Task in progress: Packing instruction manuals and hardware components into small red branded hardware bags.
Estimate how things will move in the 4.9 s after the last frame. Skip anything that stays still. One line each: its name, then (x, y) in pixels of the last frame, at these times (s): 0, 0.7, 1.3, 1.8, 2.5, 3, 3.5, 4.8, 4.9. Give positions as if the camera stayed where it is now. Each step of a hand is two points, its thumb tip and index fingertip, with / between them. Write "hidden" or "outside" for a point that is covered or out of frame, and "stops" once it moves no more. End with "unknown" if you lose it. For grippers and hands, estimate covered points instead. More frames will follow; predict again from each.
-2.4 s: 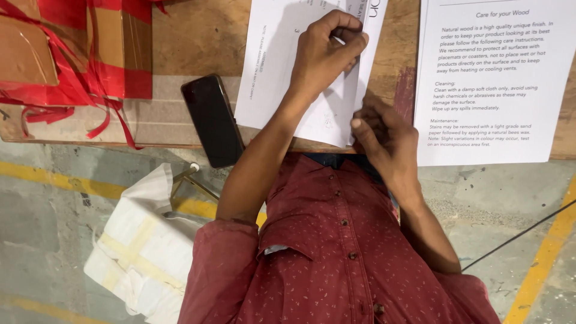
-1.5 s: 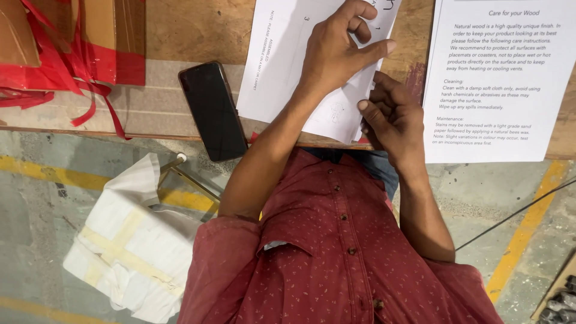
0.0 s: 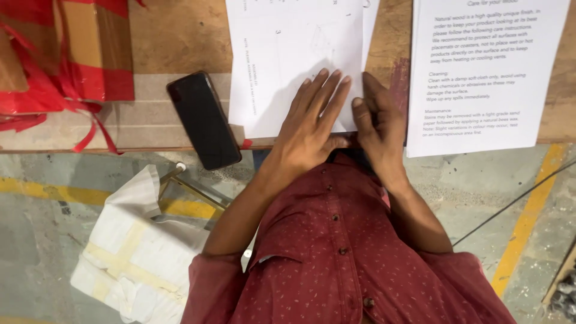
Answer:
white assembly instruction sheet: (297, 50) (306, 49) (296, 58) (294, 61) (301, 60) (338, 68) (341, 64) (415, 29) (418, 23)
white wood care sheet: (481, 50) (481, 50) (481, 50) (479, 58) (476, 58) (420, 75) (435, 71) (435, 41) (438, 37)
left hand: (341, 137)/(345, 80) (322, 119)/(340, 85) (321, 117)/(337, 86) (322, 117)/(337, 85) (321, 109)/(331, 81) (359, 126)/(366, 100) (361, 126)/(366, 100) (329, 24)/(317, 2) (323, 21)/(312, 3)
right hand: (360, 104)/(369, 75) (441, 213)/(464, 206) (406, 155)/(431, 117) (412, 150)/(423, 119) (441, 128)/(448, 123) (366, 153)/(365, 141) (418, 120)/(467, 97) (536, 63)/outside (519, 51)/(548, 33)

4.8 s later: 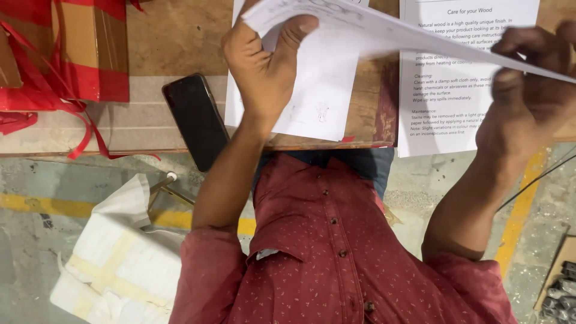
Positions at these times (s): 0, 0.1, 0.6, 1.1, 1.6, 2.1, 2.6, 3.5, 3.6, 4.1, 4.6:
white assembly instruction sheet: (396, 31) (399, 27) (420, 17) (377, 38) (405, 27) (395, 56) (380, 72) (370, 109) (359, 114) (368, 118) (388, 74)
white wood care sheet: (414, 40) (416, 38) (438, 28) (383, 39) (410, 30) (400, 56) (385, 68) (373, 105) (361, 110) (369, 116) (389, 72)
left hand: (318, 25)/(306, 4) (313, 23)/(303, 5) (310, 41)/(301, 26) (350, 100)/(363, 56) (334, 65)/(359, 45) (324, 49)/(322, 13) (322, 37)/(344, 22) (391, 60)/(397, 67) (342, 39)/(360, 37) (311, 82)/(310, 80) (324, 85)/(329, 73)
right hand: (505, 64)/(538, 43) (490, 54)/(514, 39) (485, 44)/(491, 33) (366, 90)/(387, 58) (380, 115)/(463, 59) (386, 62)/(402, 52) (439, 69)/(434, 68) (372, 140)/(370, 142) (364, 153)/(368, 148) (401, 125)/(403, 108) (441, 103)/(476, 75)

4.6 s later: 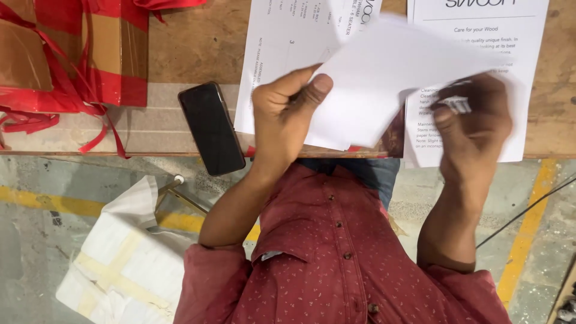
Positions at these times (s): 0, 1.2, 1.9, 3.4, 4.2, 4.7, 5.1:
white assembly instruction sheet: (392, 76) (381, 117) (364, 108) (363, 121) (372, 126) (376, 124) (349, 144)
white wood care sheet: (392, 76) (381, 117) (364, 108) (363, 121) (372, 126) (376, 124) (349, 144)
red HARDWARE zip bag: hidden hidden hidden hidden outside (524, 87) (429, 67)
left hand: (331, 85)/(336, 74) (345, 97)/(355, 70) (351, 112)/(348, 72) (333, 92)/(340, 93) (342, 111)/(338, 108) (346, 109)/(343, 105) (323, 124)/(320, 121)
right hand: (442, 106)/(475, 80) (441, 109)/(427, 109) (370, 98)/(373, 87) (417, 130)/(406, 130) outside unknown

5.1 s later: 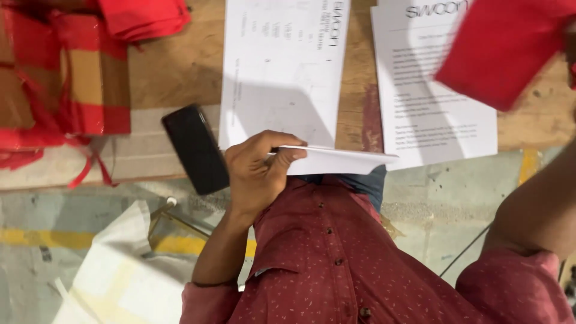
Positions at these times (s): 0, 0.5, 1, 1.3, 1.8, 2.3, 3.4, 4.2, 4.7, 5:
white assembly instruction sheet: (328, 160) (313, 169) (372, 110) (382, 99) (383, 99) (383, 100) (366, 139) (372, 109) stops
white wood care sheet: (328, 160) (313, 169) (372, 110) (382, 99) (383, 99) (383, 100) (366, 139) (372, 109) stops
red HARDWARE zip bag: (399, 79) (295, 69) (299, 74) (303, 71) (307, 67) (310, 72) (304, 65) (310, 63) stops
left hand: (301, 144)/(299, 142) (278, 155)/(276, 151) (301, 84)/(284, 47) (314, 93)/(288, 49) (305, 72)/(280, 33) (299, 65)/(290, 37) (312, 106)/(316, 95) (325, 103)/(325, 95) (322, 109)/(331, 99) (324, 121)/(330, 106)

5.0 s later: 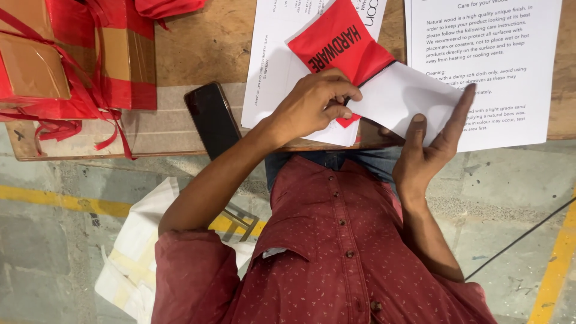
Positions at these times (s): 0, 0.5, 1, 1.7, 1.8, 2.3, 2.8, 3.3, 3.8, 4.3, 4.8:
white assembly instruction sheet: (402, 102) (396, 102) (382, 113) (382, 117) (385, 113) (386, 112) (385, 117) (388, 120) (389, 119) (393, 104) hidden
white wood care sheet: (402, 102) (396, 102) (382, 113) (382, 117) (385, 113) (386, 112) (385, 117) (388, 120) (389, 119) (393, 104) hidden
red HARDWARE zip bag: (340, 52) (338, 50) (337, 49) (337, 54) (344, 51) (345, 64) (341, 63) (351, 72) (345, 76) (347, 69) (319, 58)
left hand: (348, 113)/(356, 99) (347, 101)/(357, 90) (373, 80)/(374, 68) (381, 84)/(388, 72) (372, 80)/(379, 64) (342, 124)/(331, 95) (376, 92)/(378, 74) (353, 119)/(357, 101) (368, 107)/(372, 93) (373, 118)/(392, 98) (343, 88)/(361, 66)
right hand: (421, 119)/(468, 94) (407, 124)/(467, 103) (406, 131)/(391, 137) (393, 129)/(383, 133) (402, 128)/(391, 129) (396, 122)/(396, 119) (398, 132)/(388, 122) (400, 127)/(399, 118) (385, 135)/(381, 146) (377, 113)/(369, 113) (341, 118)/(355, 101)

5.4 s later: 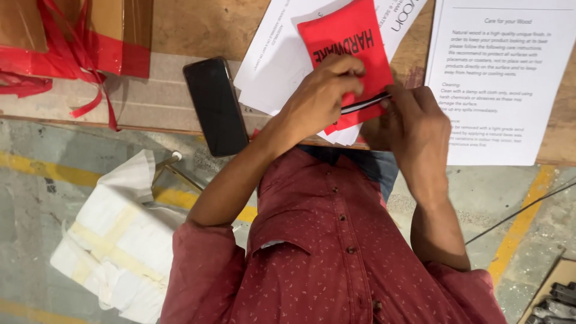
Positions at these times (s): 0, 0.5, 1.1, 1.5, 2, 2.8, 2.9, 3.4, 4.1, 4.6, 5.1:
red HARDWARE zip bag: (349, 61) (346, 61) (347, 62) (349, 56) (368, 105) outside outside outside stops
white assembly instruction sheet: (288, 54) (288, 54) (288, 54) (288, 54) (288, 54) (288, 54) (288, 54) (288, 54) (369, 8) (414, 1) (400, 19)
left hand: (336, 98)/(349, 100) (322, 115)/(319, 98) (326, 123)/(330, 104) (325, 119)/(328, 95) (347, 136)/(331, 69) outside outside outside (401, 2)/outside outside (338, 96)/(368, 78)
right hand: (391, 107)/(391, 87) (333, 126)/(334, 112) (386, 105)/(387, 105) (417, 82)/(420, 78) (395, 93)/(402, 83) (379, 117)/(387, 79) (386, 118)/(392, 84) (383, 124)/(383, 103) (395, 127)/(393, 114) (381, 86)/(396, 57) (439, 92)/(442, 65)

